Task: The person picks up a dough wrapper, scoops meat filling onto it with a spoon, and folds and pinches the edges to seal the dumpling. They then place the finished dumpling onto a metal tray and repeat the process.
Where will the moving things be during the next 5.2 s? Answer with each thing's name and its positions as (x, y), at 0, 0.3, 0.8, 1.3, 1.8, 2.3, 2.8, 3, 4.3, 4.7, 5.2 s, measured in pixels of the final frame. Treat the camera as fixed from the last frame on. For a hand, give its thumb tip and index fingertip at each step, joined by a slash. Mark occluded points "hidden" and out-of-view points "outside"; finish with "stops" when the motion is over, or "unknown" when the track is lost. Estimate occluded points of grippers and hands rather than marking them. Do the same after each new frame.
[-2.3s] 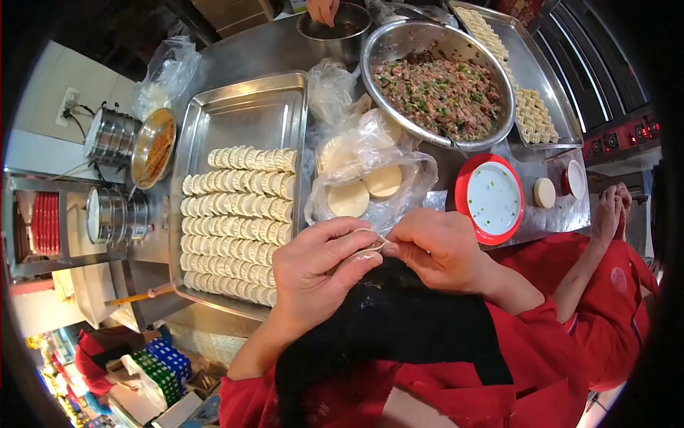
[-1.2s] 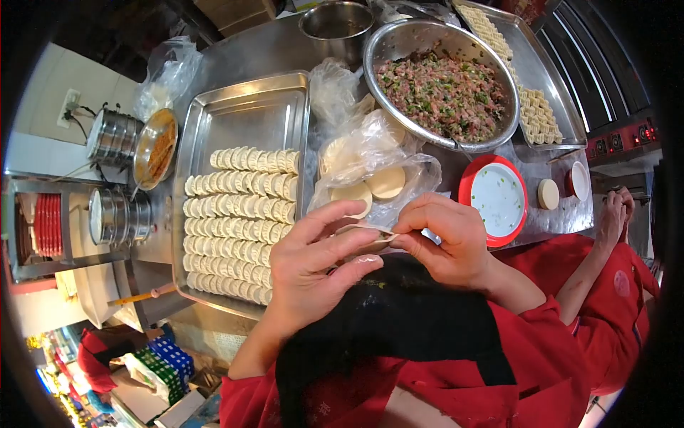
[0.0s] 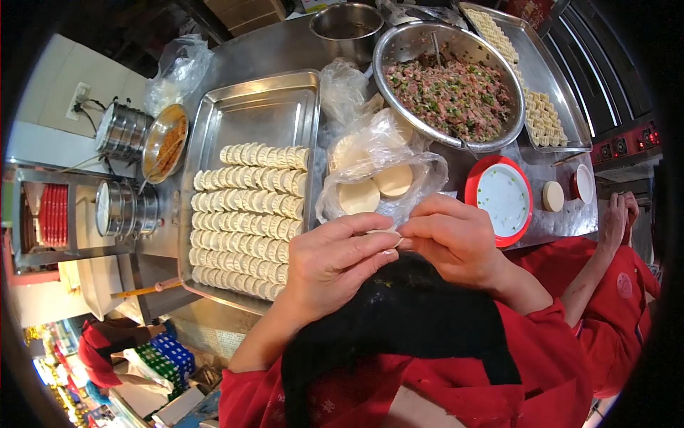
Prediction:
pleated dumpling: (389, 239) (395, 234) (391, 237) (391, 232) (403, 239) (403, 244) (393, 241) (392, 244) (381, 265) (371, 271) (355, 237)
left hand: (389, 252)/(395, 236) (386, 249)/(390, 231) (385, 249)/(387, 230) (391, 252)/(396, 232) (395, 254)/(399, 238) (391, 253)/(394, 237) (382, 249)/(385, 236) (381, 249)/(382, 234) (360, 249)/(376, 230) (348, 253)/(365, 233) (363, 249)/(364, 199)
right hand: (403, 248)/(404, 229) (403, 244)/(406, 222) (404, 243)/(408, 226) (405, 241)/(408, 224) (409, 245)/(409, 226) (407, 255)/(407, 230) (399, 247)/(401, 228) (404, 247)/(405, 231) (383, 253)/(390, 243) (376, 253)/(381, 246) (393, 220)/(388, 205)

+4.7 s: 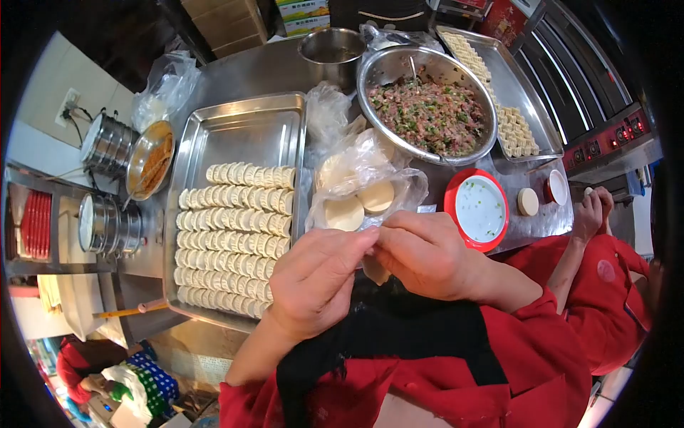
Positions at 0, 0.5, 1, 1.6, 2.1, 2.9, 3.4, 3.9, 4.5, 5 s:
pleated dumpling: (375, 266) (355, 240) (345, 236) (335, 249) (227, 183) (200, 175) stops
round dough wrapper for a dumpling: hidden hidden hidden hidden hidden hidden hidden (337, 214) (343, 214) (355, 221)
left hand: (350, 254)/(369, 231) (362, 252)/(359, 207) (352, 252)/(352, 208) (354, 252)/(353, 216) (238, 181)/(233, 172) (203, 173)/(202, 168) (240, 206)/(233, 193) (301, 236)/(299, 223) (353, 231)/(343, 224) (351, 225)/(348, 214)
right hand: (376, 253)/(382, 245) (390, 222)/(386, 207) (363, 246)/(367, 234) (358, 248)/(350, 239) (338, 216)/(331, 195) (374, 217)/(370, 209) (351, 231)/(351, 226) (354, 233)/(352, 229) (354, 206)/(357, 210) (352, 217)/(354, 213)

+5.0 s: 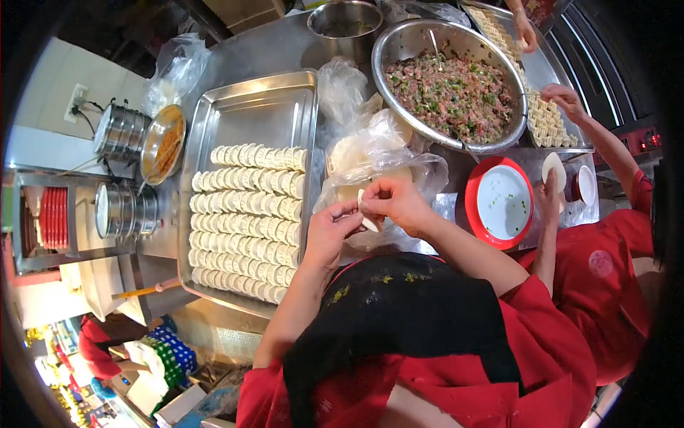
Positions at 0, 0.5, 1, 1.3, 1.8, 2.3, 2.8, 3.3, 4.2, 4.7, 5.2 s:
round dough wrapper for a dumpling: (366, 211) (358, 208) (361, 210) (369, 203) (403, 198) (397, 245) (419, 174) (433, 170) (435, 163) (433, 176) (434, 190)
metal spoon: (467, 149) (467, 149) (467, 149) (467, 149) (467, 149) (467, 149) (468, 139) (487, 132) (465, 129) (466, 180) (471, 208)
left hand: (361, 216)/(359, 202) (347, 206)/(353, 208) (353, 212)/(360, 213) (364, 207)/(368, 208) (348, 198)/(351, 199) (392, 222)/(407, 217) (409, 151)/(425, 159) (426, 149)/(440, 160) (420, 138)/(444, 147) (411, 154)/(446, 155) unknown
right hand: (362, 207)/(365, 202) (361, 225)/(364, 212) (357, 224)/(372, 222) (367, 212)/(374, 209) (419, 181)/(414, 184) (396, 222)/(392, 213) (481, 142)/(480, 142) (494, 137)/(495, 137) (491, 144)/(486, 146) (482, 215)/(485, 200) (482, 244)/(489, 231)

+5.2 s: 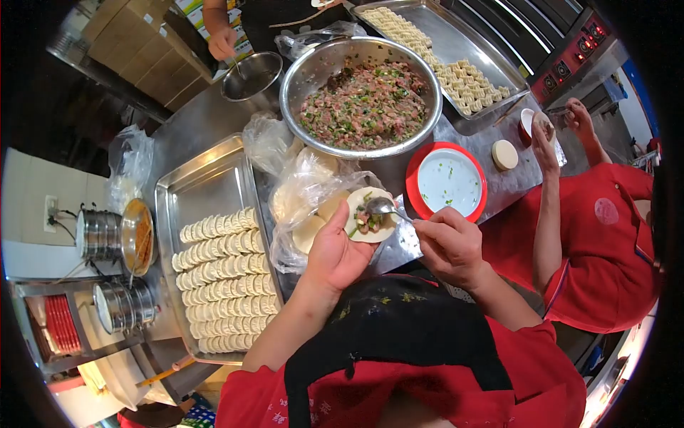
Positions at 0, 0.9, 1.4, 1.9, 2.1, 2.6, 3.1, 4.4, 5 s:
round dough wrapper for a dumpling: (360, 206) (369, 227) (375, 234) (382, 221) (383, 219) (382, 206) (386, 206) (341, 238) (302, 195)
metal spoon: (392, 210) (378, 237) (393, 228) (398, 219) (401, 216) (447, 194) (453, 197) (372, 163) (379, 158)
right hand: (420, 236)/(418, 223) (408, 258)/(401, 251) (423, 248)/(419, 236) (423, 242)/(421, 235) (425, 241)/(423, 234) (463, 219)/(463, 213) (475, 219)/(474, 214) (397, 172)/(393, 169) (347, 173)/(350, 162)

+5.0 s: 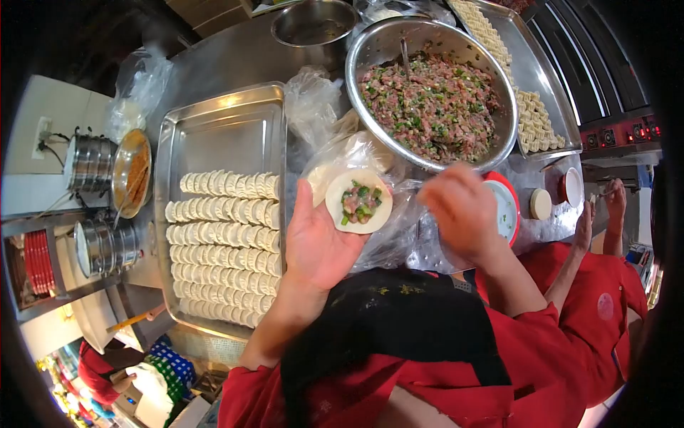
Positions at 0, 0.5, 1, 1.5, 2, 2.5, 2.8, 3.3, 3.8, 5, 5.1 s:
round dough wrapper for a dumpling: (359, 201) (353, 258) (344, 331) (357, 323) (363, 312) (364, 310) (356, 316) (363, 320) (358, 328) (331, 346) (333, 341)
left hand: (299, 180)/(358, 168) (318, 231)/(356, 220) (362, 336)/(362, 303) (348, 341)/(353, 314) (371, 328)/(373, 315) (360, 323)/(361, 309) (359, 326)/(362, 314) (361, 328)/(361, 317) (356, 337)/(356, 329) (326, 351)/(319, 345) (327, 346)/(322, 340)
right hand: (422, 197)/(430, 186) (377, 290)/(380, 283) (366, 332)/(374, 320) (380, 345)/(382, 315) (379, 318)/(378, 302) (375, 311)/(371, 296) (377, 318)/(375, 309) (377, 318)/(382, 308) (373, 329)/(375, 320) (350, 349)/(348, 347) (349, 343)/(346, 340)

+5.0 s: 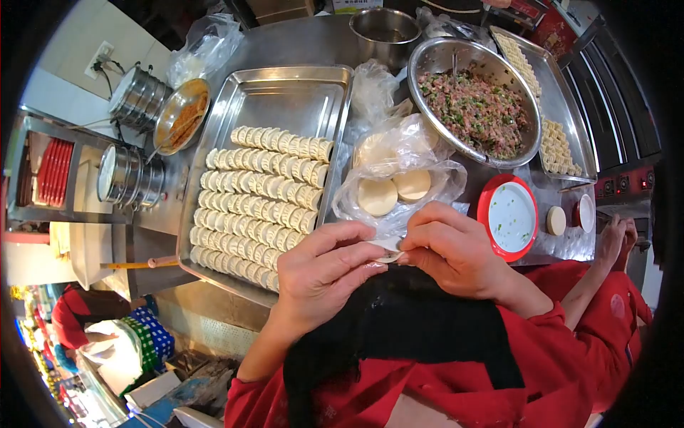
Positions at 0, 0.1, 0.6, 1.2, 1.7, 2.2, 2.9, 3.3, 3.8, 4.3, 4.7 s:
round dough wrapper for a dumpling: (388, 251) (388, 250) (385, 244) (388, 246) (397, 254) (378, 270) (389, 282) (379, 241) (414, 225) (391, 200) (328, 164)
left hand: (377, 263)/(377, 246) (377, 261)/(380, 243) (379, 260)/(382, 242) (378, 261)/(379, 244) (373, 256)/(380, 241) (359, 254)/(374, 233) (382, 283)/(387, 221) (388, 256)/(386, 214) (419, 241)/(422, 196) (403, 212)/(395, 183) (333, 170)/(329, 152)
right hand: (405, 259)/(409, 247) (402, 258)/(404, 244) (400, 254)/(403, 239) (401, 255)/(403, 237) (400, 255)/(397, 237) (386, 254)/(382, 239) (391, 271)/(385, 254) (410, 249)/(414, 231) (442, 239)/(442, 218) (419, 207)/(422, 185) (361, 182)/(361, 155)

